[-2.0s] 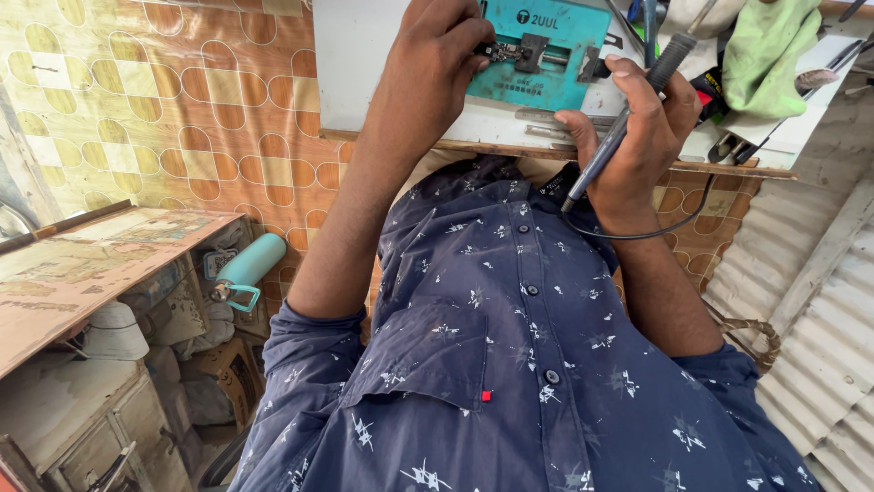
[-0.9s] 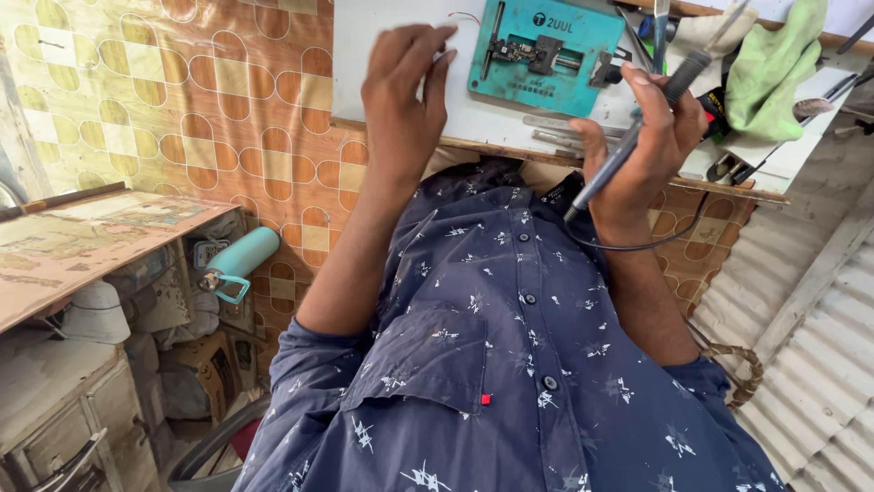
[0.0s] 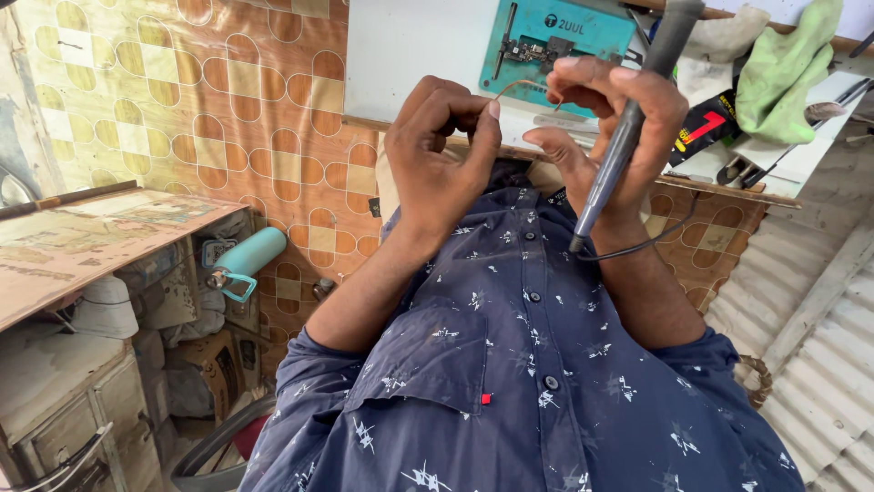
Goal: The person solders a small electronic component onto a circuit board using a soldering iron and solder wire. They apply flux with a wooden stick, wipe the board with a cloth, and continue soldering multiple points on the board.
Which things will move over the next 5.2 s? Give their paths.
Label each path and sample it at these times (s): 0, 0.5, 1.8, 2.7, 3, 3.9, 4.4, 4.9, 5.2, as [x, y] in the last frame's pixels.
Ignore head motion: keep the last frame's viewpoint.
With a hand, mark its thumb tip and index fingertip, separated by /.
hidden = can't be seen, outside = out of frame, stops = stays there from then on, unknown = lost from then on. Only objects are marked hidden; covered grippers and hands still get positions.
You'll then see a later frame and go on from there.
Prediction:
soldering iron with gray-blue handle: [645, 93] [640, 103] [650, 120] [632, 105] [626, 113] [664, 131] [610, 147] stops
thin copper solder wick strand: [522, 83] [524, 109] [543, 144] [539, 123] [538, 117] [508, 70] [521, 63] stops
left hand: [493, 105]/[487, 110] [495, 129]/[487, 130] [532, 147]/[550, 145] [528, 141]/[529, 125] [532, 140]/[523, 114] [505, 84]/[499, 67] [518, 80]/[513, 66] stops
right hand: [532, 141]/[622, 75] [551, 111]/[623, 86] [557, 151]/[628, 124] [543, 125]/[601, 97] [543, 110]/[595, 91] [648, 133]/[688, 77] [587, 131]/[620, 114] [594, 122]/[614, 116] [587, 124]/[607, 118]

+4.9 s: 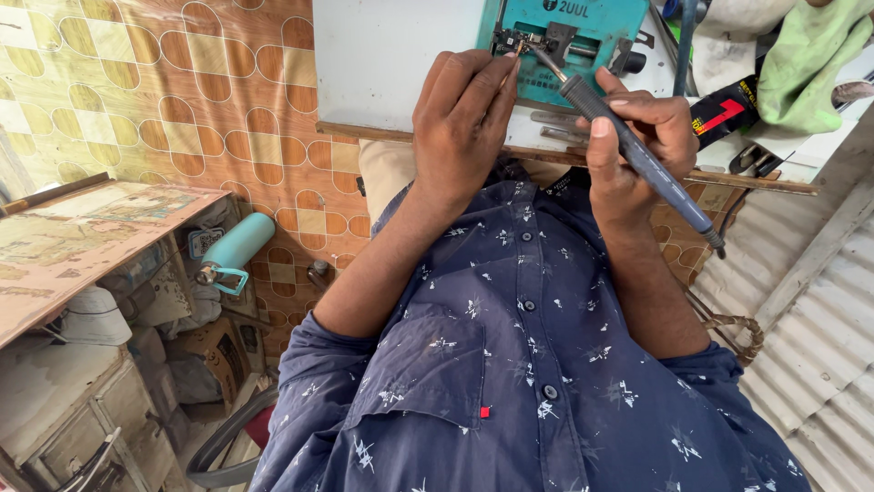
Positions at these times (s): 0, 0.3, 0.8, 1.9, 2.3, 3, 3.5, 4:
soldering iron with gray-blue handle: [617, 137] [615, 137] [611, 136] [608, 139] [603, 141] [732, 173] [633, 159] [597, 145]
right hand: [599, 114]/[621, 104] [592, 117]/[613, 107] [588, 115]/[613, 105] [583, 116]/[609, 107] [579, 120]/[608, 115] [716, 166]/[744, 147] [616, 165]/[649, 147] [572, 140]/[610, 123]

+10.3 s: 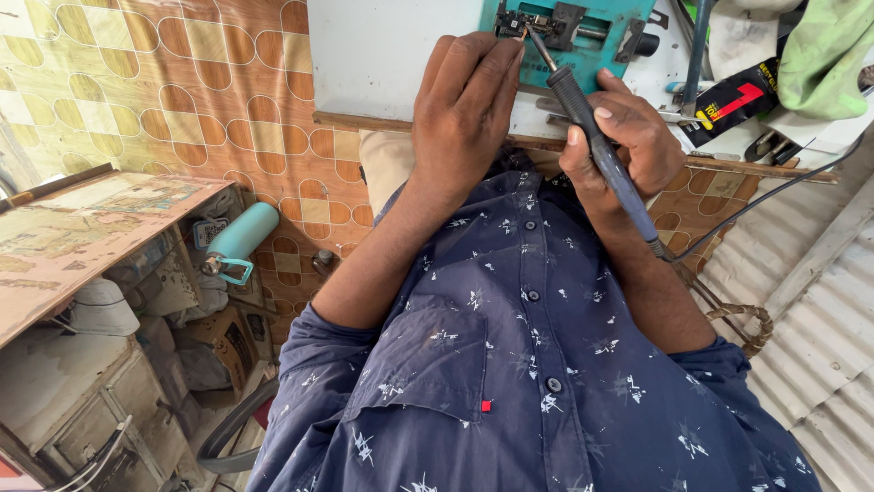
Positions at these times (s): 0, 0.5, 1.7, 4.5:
thin copper solder wick strand: [523, 36] [521, 37] [512, 56] [473, 48]
left hand: [518, 55]/[515, 37] [519, 58]/[513, 40] [516, 61]/[507, 48] [470, 61]/[464, 53]
right hand: [568, 123]/[603, 115] [563, 123]/[600, 117] [844, 198]/outside outside

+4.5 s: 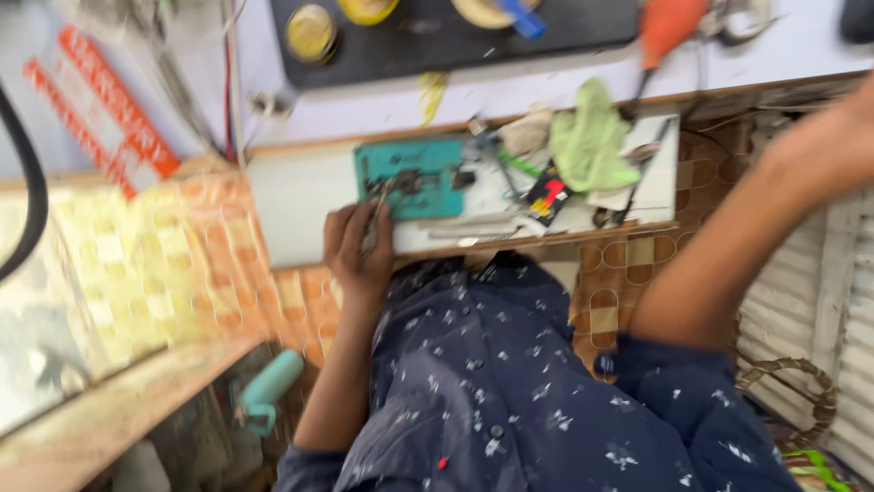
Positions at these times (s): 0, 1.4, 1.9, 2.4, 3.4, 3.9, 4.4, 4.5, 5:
soldering iron with gray-blue handle: hidden [470, 237] [478, 237] [467, 236] [468, 236] [470, 234] [467, 236] [469, 236] [506, 222]
thin copper solder wick strand: [381, 198] [403, 193] stops
left hand: [383, 207]/[374, 203] [409, 202]/[393, 196] stops
right hand: [820, 61]/[813, 54] [452, 237]/[474, 226] [468, 243]/[488, 222] [457, 243]/[474, 226] [459, 242]/[475, 225] [463, 240]/[479, 223] [459, 241]/[475, 224] [459, 240]/[476, 223] [504, 227]/[512, 205]

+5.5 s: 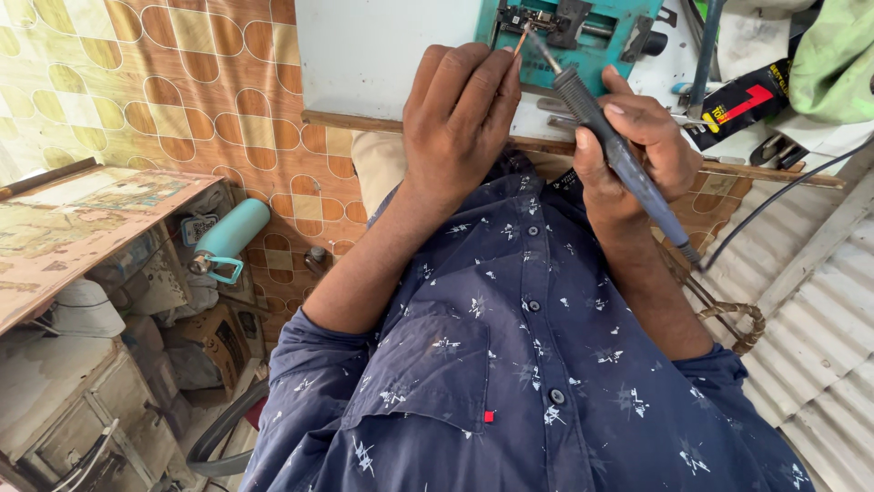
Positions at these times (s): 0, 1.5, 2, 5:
soldering iron with gray-blue handle: [606, 139] [585, 140] [585, 142] hidden
thin copper solder wick strand: [519, 45] [516, 48] [517, 44] outside
left hand: [518, 61]/[509, 50] [517, 59]/[508, 50] [515, 61]/[505, 53] outside
right hand: [579, 130]/[616, 112] [555, 129]/[599, 122] [555, 130]/[599, 123] unknown

